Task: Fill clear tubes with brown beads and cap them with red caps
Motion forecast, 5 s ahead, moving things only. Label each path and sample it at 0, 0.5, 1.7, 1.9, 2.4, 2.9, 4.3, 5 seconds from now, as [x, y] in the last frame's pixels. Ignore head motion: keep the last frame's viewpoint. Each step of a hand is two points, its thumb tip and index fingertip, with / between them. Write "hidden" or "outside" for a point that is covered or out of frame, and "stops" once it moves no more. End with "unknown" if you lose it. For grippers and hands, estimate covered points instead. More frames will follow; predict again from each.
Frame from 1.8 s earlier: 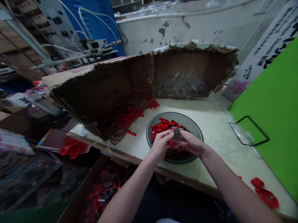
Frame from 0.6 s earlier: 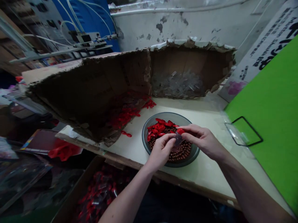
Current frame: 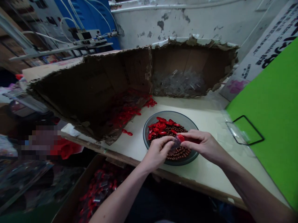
clear plastic tube: [176, 143] [181, 142] [158, 157] [171, 165] [140, 185] hidden hidden hidden
red cap: [181, 138] [186, 135] [164, 157] [177, 165] [147, 186] hidden hidden hidden
clear plastic tube: hidden hidden hidden hidden hidden hidden [176, 146] [170, 146]
left hand: [175, 143]/[181, 140] [182, 138]/[184, 139] [159, 146]/[159, 158] [171, 155]/[169, 168] [143, 171]/[140, 184] [108, 185]/[108, 184] [160, 141]/[164, 135] [159, 143]/[166, 139]
right hand: [181, 143]/[177, 138] [200, 118]/[187, 115] [197, 132]/[184, 131] [185, 135]/[171, 133] [197, 140]/[186, 139] [198, 138]/[197, 135] [179, 148]/[172, 144] [170, 147]/[168, 147]

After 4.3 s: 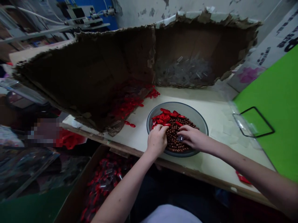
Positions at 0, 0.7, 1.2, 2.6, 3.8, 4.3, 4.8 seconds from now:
clear plastic tube: [181, 138] [174, 138] [181, 127] [170, 125] [185, 139] [184, 136] [165, 148]
red cap: [179, 124] [179, 124] hidden [183, 125] [192, 135] [189, 135] [171, 148]
left hand: [165, 132]/[169, 127] [164, 134]/[171, 131] [180, 133]/[181, 121] [170, 125]/[169, 123] [188, 136]/[188, 132] [185, 125]/[181, 137] [167, 137]/[164, 149]
right hand: [184, 139]/[177, 136] [175, 139]/[172, 138] [183, 128]/[178, 123] [186, 128]/[186, 127] [194, 107]/[183, 116] [180, 112]/[174, 118] [206, 116]/[188, 121]

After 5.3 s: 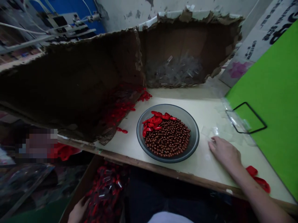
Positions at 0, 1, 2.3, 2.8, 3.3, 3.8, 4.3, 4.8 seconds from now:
clear plastic tube: hidden [169, 139] [176, 130] [169, 133] [167, 128] [168, 130] [149, 130] [151, 130]
left hand: [88, 196]/[88, 198] [152, 135]/[156, 126] [154, 131]/[153, 122] [152, 130]/[153, 124] [169, 135]/[168, 122] [172, 139]/[170, 124] [150, 129]/[151, 126] [152, 130]/[154, 125]
right hand: [210, 142]/[212, 140] [169, 138]/[166, 142] [175, 131]/[172, 131] [170, 136]/[167, 133] [172, 128]/[169, 120] [174, 130]/[169, 123] [170, 117]/[169, 115] [165, 119]/[166, 116]

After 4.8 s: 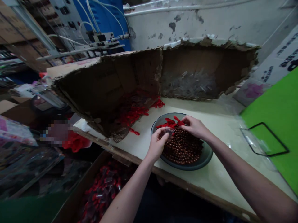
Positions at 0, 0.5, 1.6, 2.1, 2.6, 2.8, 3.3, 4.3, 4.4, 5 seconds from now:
clear plastic tube: [169, 133] [178, 138] [185, 147] [177, 146] [177, 148] [180, 148] [184, 146] hidden hidden hidden
red cap: [181, 123] [184, 134] [188, 142] [181, 146] [181, 148] [184, 148] [190, 146] hidden hidden hidden
clear plastic tube: hidden hidden hidden hidden hidden hidden hidden [217, 144] [216, 145] [189, 133]
left hand: [170, 133]/[171, 129] [181, 139]/[182, 135] [185, 144]/[186, 140] [176, 136]/[175, 145] [176, 136]/[174, 147] [179, 134]/[176, 146] [182, 133]/[181, 145] [106, 171]/[106, 168] [115, 157]/[113, 151] [167, 137]/[169, 129]
right hand: [179, 126]/[180, 124] [182, 138]/[179, 131] [189, 141]/[184, 137] [182, 145]/[181, 145] [181, 147]/[182, 148] [189, 126]/[184, 132] [187, 127]/[180, 131] [213, 141]/[220, 143] [213, 143]/[219, 146] [190, 131]/[187, 133]

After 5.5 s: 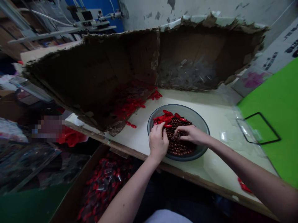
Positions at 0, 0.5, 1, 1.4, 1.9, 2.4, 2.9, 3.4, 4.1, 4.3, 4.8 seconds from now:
clear plastic tube: [179, 136] [181, 128] [186, 122] [189, 122] [183, 124] [179, 124] [178, 124] [180, 124] [175, 122] [174, 122] [171, 123]
left hand: [164, 130]/[166, 122] [165, 129]/[167, 123] [164, 128]/[167, 124] [164, 130]/[167, 127] [165, 131]/[169, 128] [166, 130]/[169, 128] [166, 130]/[169, 128] [166, 130]/[169, 126] [175, 122]/[175, 120] [175, 125]/[173, 120] [173, 122]/[171, 119]
right hand: [179, 138]/[175, 136] [179, 134]/[179, 129] [184, 126]/[188, 122] [185, 124]/[190, 120] [181, 127]/[182, 123] [178, 128]/[178, 123] [178, 128]/[178, 123] [179, 127]/[179, 122] [187, 121]/[186, 117] [205, 114]/[205, 112] [177, 117]/[180, 117]

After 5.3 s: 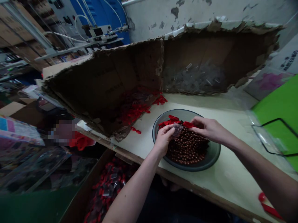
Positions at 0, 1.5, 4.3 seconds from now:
red cap: [189, 125] [179, 127] hidden
left hand: [177, 128]/[177, 126] [179, 130]/[181, 127] [113, 159]/[111, 157]
right hand: [190, 128]/[190, 127] [181, 128]/[180, 126] [232, 130]/[233, 128]

